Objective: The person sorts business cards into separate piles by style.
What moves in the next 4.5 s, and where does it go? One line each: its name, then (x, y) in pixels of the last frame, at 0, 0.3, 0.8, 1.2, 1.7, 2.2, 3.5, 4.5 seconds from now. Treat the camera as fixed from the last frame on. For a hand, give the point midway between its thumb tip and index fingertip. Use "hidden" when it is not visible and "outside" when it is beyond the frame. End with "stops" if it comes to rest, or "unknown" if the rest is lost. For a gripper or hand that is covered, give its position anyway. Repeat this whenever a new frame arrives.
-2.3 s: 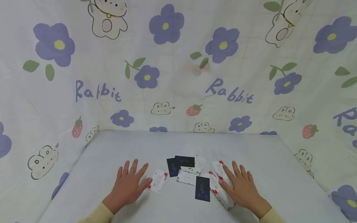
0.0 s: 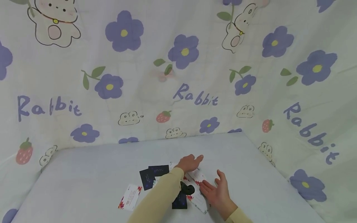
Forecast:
white business card with red flowers: (197, 176) (197, 176) (196, 176) (195, 176) (195, 175) (195, 174) (135, 195) (122, 217)
left hand: (199, 153) (197, 154) (192, 153) (193, 153) (193, 153) (191, 151) (125, 175) (112, 193)
right hand: (218, 169) (216, 168) (213, 167) (215, 166) (216, 165) (214, 161) (157, 167) (145, 183)

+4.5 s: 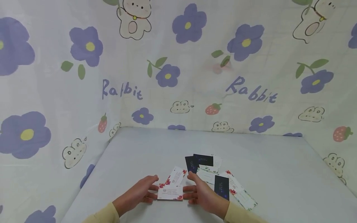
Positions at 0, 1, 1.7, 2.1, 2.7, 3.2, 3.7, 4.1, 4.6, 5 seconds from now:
white business card with red flowers: (170, 193) (170, 194) (175, 197) stops
left hand: (162, 171) (163, 173) (167, 176) (167, 175) (160, 154) (157, 150) (158, 152) (160, 155) (164, 166) (166, 169)
right hand: (191, 169) (190, 171) (195, 175) (196, 174) (214, 157) (222, 153) (221, 154) (215, 153) (193, 149) (182, 149)

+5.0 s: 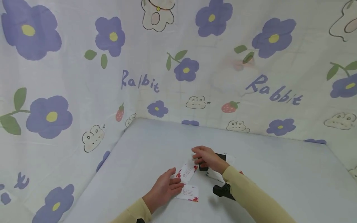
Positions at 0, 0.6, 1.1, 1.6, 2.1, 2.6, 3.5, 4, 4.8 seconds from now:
white business card with red flowers: (187, 172) (187, 171) (190, 172) (191, 174) (189, 174) (187, 173) (187, 173) (188, 175) (187, 190)
left hand: (178, 164) (177, 164) (178, 159) (182, 154) (182, 154) (179, 154) (179, 152) (178, 154) (176, 165)
right hand: (195, 146) (194, 147) (205, 150) (209, 157) (206, 158) (202, 157) (206, 157) (206, 159) (205, 172)

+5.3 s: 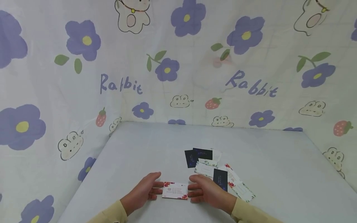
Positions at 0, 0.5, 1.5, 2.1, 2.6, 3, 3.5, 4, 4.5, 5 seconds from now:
white business card with red flowers: (175, 190) (182, 194) stops
left hand: (164, 168) (163, 168) (165, 168) (165, 169) (164, 169) (159, 162) (152, 158) (161, 157) (198, 153) (230, 153)
right hand: (192, 172) (191, 172) (192, 171) (192, 171) (194, 171) (208, 168) (234, 165) (242, 167) (250, 174) (251, 176)

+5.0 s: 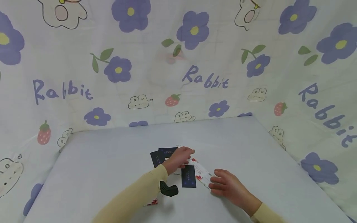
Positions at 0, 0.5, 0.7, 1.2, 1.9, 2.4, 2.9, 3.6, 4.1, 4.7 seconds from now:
white business card with red flowers: (200, 172) (200, 171) (200, 170) (200, 170) (199, 166) (199, 164) stops
right hand: (214, 166) (213, 162) (213, 161) (213, 160) (213, 152) (214, 148) stops

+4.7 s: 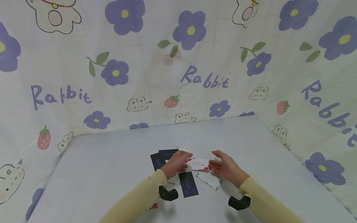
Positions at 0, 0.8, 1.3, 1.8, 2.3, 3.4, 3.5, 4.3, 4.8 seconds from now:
white business card with red flowers: (197, 165) (196, 165) (195, 164) (187, 170) (162, 182) (142, 199) stops
left hand: (191, 150) (190, 149) (187, 148) (177, 153) (151, 164) (130, 180) stops
right hand: (214, 149) (212, 150) (210, 150) (202, 154) (178, 162) (158, 174) stops

